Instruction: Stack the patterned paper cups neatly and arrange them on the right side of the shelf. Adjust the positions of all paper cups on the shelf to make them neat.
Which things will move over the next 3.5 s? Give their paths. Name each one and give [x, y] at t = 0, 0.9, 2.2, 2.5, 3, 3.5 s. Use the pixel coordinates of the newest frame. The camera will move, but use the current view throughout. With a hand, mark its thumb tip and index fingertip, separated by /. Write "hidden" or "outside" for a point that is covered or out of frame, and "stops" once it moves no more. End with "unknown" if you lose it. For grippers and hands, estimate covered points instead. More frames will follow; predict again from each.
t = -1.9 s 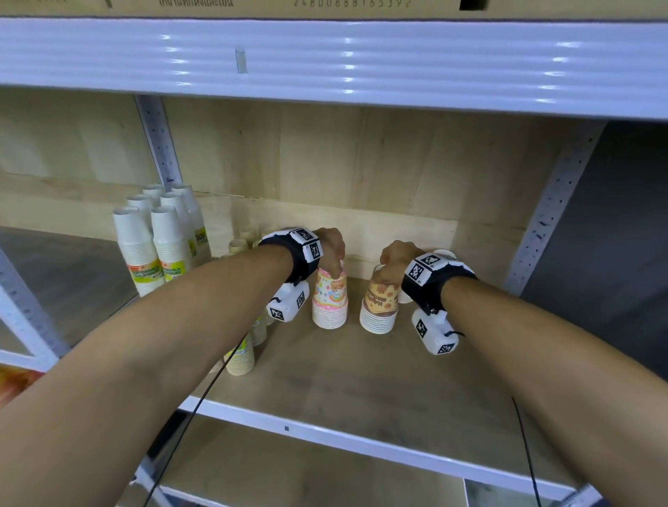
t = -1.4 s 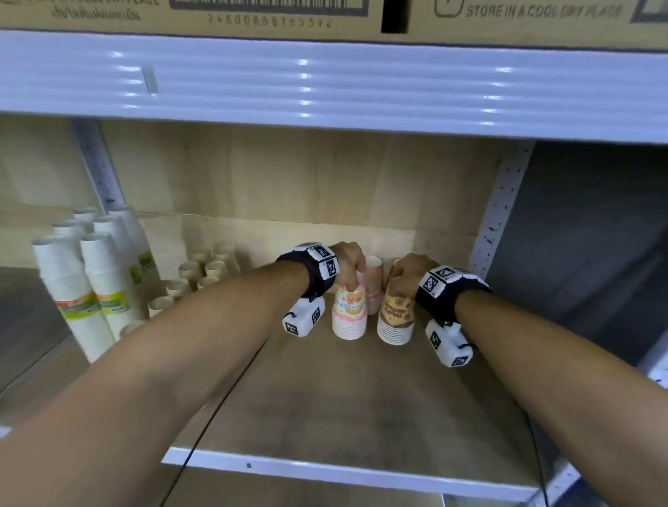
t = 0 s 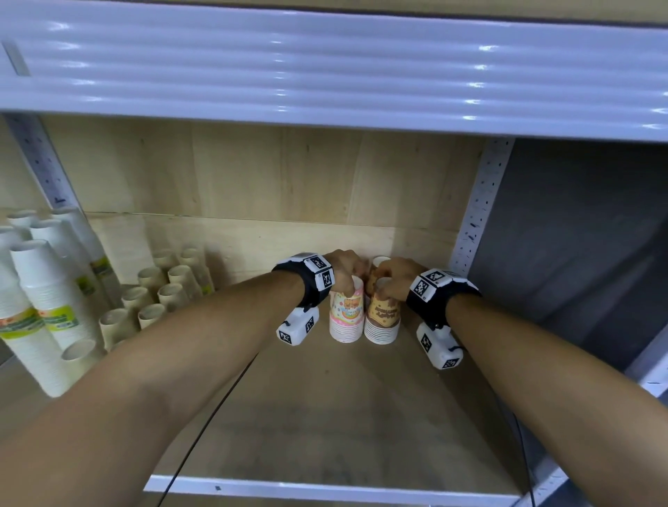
pink patterned cup stack: [347, 314] [309, 328] stops
brown patterned cup stack: [383, 316] hidden [323, 326] stops
tan paper cup stack: [81, 358] [81, 358] [67, 426] [112, 400] [208, 306] hidden
tan paper cup stack: [128, 417] [128, 417] [118, 416] [176, 380] [275, 302] [282, 276]
left hand: [350, 291]/[360, 274] [149, 286]/[157, 267] [93, 365]/[110, 349] [135, 340]/[153, 326] [227, 275]/[233, 266] unknown
right hand: [380, 293]/[375, 287] [207, 283]/[210, 269] [126, 352]/[133, 335] [181, 329]/[192, 315] [278, 274]/[288, 266] [294, 256]/[294, 252]

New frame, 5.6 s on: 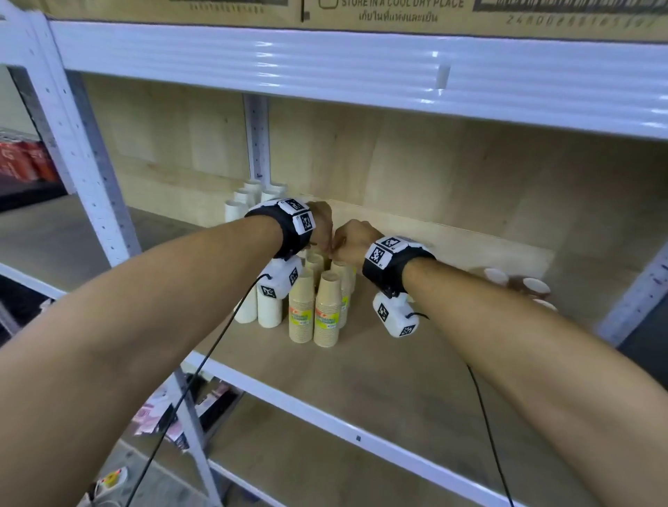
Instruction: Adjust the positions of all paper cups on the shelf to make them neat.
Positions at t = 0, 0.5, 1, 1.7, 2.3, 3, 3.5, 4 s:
tan paper cup stack: [301, 308] [300, 310] [300, 311] [370, 282] [391, 270] [391, 267] [389, 277] [389, 277]
tan paper cup stack: [327, 310] [326, 315] [324, 316] [411, 290] [438, 264] [432, 250] [422, 233] [422, 233]
right hand: [335, 255]/[335, 255] [320, 283]/[326, 276] [322, 287]/[331, 281] [412, 268]/[425, 263] [445, 257]/[451, 252] [445, 250]/[447, 248] [428, 230]/[432, 228] [344, 247]/[348, 240]

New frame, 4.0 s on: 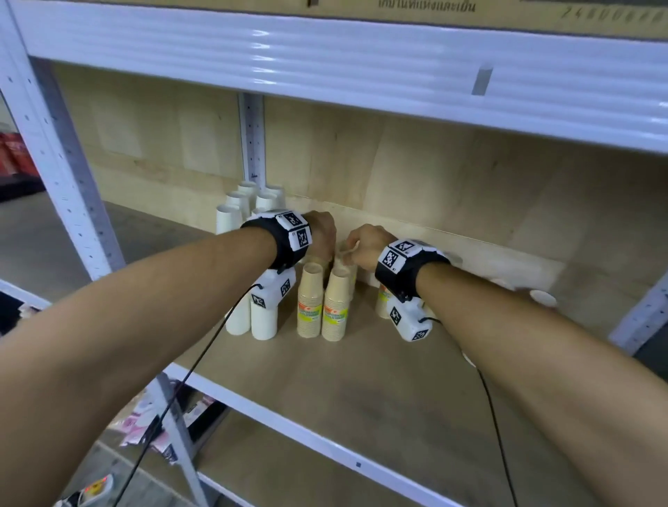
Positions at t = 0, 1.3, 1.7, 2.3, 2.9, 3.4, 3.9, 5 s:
tan paper cup stack: [309, 301] [364, 307] [412, 297] [418, 297] [417, 290] hidden hidden hidden
tan paper cup stack: [335, 304] [397, 314] [443, 311] [442, 302] [436, 311] stops
tan paper cup stack: hidden hidden hidden hidden [325, 288] [325, 288] [317, 283] [367, 301]
tan paper cup stack: hidden hidden hidden hidden [344, 287] [344, 287] [340, 289] [395, 311]
left hand: [330, 254]/[330, 243] [374, 272]/[379, 267] [420, 268]/[422, 263] [432, 265]/[431, 261] [418, 246]/[416, 233] [343, 237]/[339, 228] [333, 260]/[332, 251] [378, 270]/[379, 262]
right hand: [345, 257]/[349, 249] [396, 285]/[405, 278] [448, 287]/[452, 282] [446, 274]/[447, 273] [431, 252]/[436, 250] [354, 248]/[358, 238] [333, 265]/[338, 263] [394, 281]/[404, 276]

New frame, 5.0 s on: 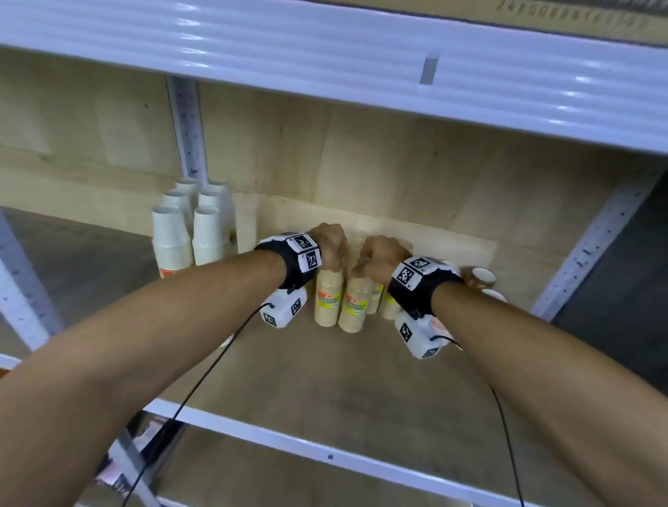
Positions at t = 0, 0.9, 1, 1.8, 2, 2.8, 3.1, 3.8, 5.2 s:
tan paper cup stack: [328, 296] [346, 297] stops
tan paper cup stack: [355, 302] [373, 297] [373, 297] [364, 290] stops
tan paper cup stack: [290, 240] [290, 240] [290, 240] [290, 240] [290, 240] [277, 265] [276, 267] [295, 302] [367, 317]
tan paper cup stack: [308, 250] [308, 250] [308, 250] [308, 250] [308, 250] [299, 269] [299, 269] [324, 300] [396, 308]
left hand: [335, 263]/[335, 255] [357, 272]/[355, 264] [358, 272]/[357, 264] [319, 214]/[318, 201] [303, 217]/[302, 206] [283, 238]/[283, 230] [281, 239]/[282, 234] [301, 269]/[309, 264] [378, 291]/[384, 279]
right hand: [352, 272]/[360, 266] [370, 275]/[371, 272] [370, 275]/[370, 273] [334, 228]/[342, 222] [307, 231]/[317, 221] [297, 253]/[297, 244] [301, 255]/[301, 246] [331, 265]/[331, 253] [405, 279]/[403, 273]

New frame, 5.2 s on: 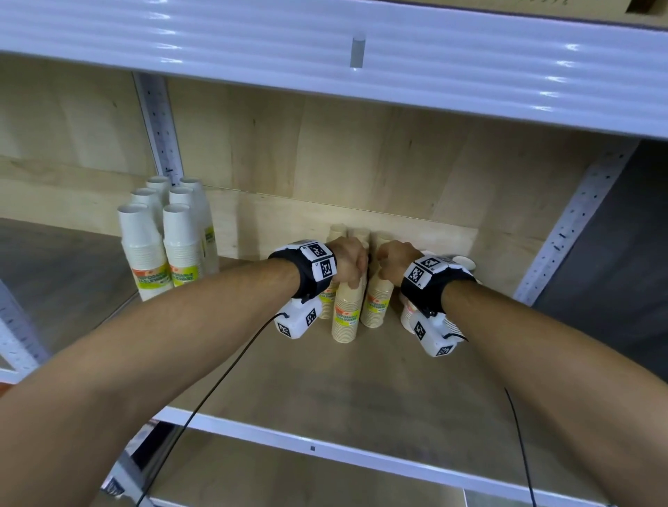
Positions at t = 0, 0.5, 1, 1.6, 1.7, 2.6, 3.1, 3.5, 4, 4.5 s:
tall white cup stack: [145, 255] [145, 255] [145, 255] [136, 287] [135, 286] [229, 237] [253, 223] [253, 217] [245, 246] [245, 246]
tall white cup stack: [182, 251] [182, 251] [182, 251] [174, 285] [172, 284] [261, 237] [278, 225] [278, 220] [269, 263] [269, 263]
left hand: [356, 282]/[362, 271] [341, 252]/[346, 232] [213, 184]/[213, 165] [143, 221]/[153, 207] [141, 220]/[152, 208] [241, 185]/[253, 175] [264, 170]/[275, 167] [265, 170]/[278, 173] [258, 156]/[265, 141] [169, 149]/[168, 152]
right hand: [384, 269]/[383, 264] [376, 244]/[380, 237] [255, 207]/[262, 202] [159, 220]/[169, 202] [160, 221]/[172, 205] [268, 186]/[272, 174] [284, 186]/[289, 177] [289, 175]/[288, 170] [274, 166]/[283, 150] [180, 167]/[202, 167]

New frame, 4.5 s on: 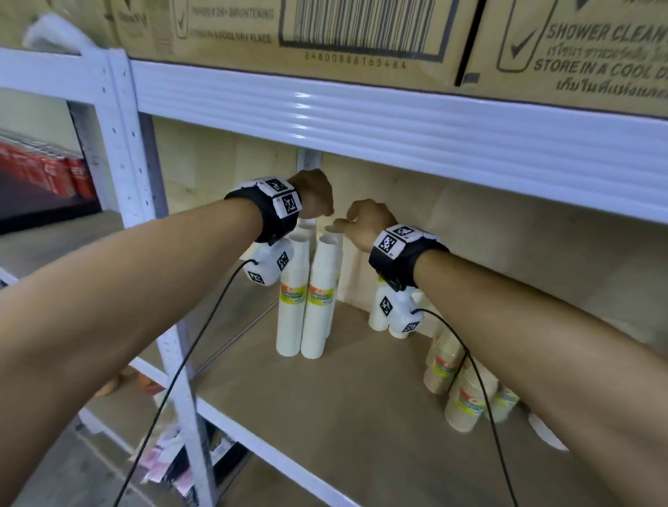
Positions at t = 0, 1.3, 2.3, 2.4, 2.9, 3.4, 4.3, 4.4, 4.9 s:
tall white cup stack: [292, 296] [319, 307] [382, 290] [383, 290] [382, 287] [370, 305] [370, 305] [370, 305] hidden
tall white cup stack: [319, 297] [348, 310] [408, 291] [407, 290] [405, 287] [375, 313] stops
tall white cup stack: [300, 289] [300, 289] [300, 289] [300, 289] [300, 289] [300, 289] [303, 283] [310, 285] [357, 306]
tall white cup stack: [325, 287] [325, 287] [325, 287] [325, 287] [325, 287] [325, 287] [320, 289] [327, 293] [383, 317]
left hand: [331, 204]/[325, 205] [339, 251]/[339, 243] [402, 246]/[404, 237] [403, 246]/[405, 237] [405, 233]/[402, 225] [335, 207]/[325, 205] [318, 230]/[311, 232] [327, 229]/[320, 230] [378, 252]/[383, 248]
right hand: [336, 220]/[350, 221] [356, 248]/[363, 242] [417, 249]/[418, 244] [415, 249]/[416, 243] [415, 239]/[417, 233] [348, 217]/[353, 208] [334, 241]/[339, 229] [341, 242]/[349, 232] [392, 260]/[405, 251]

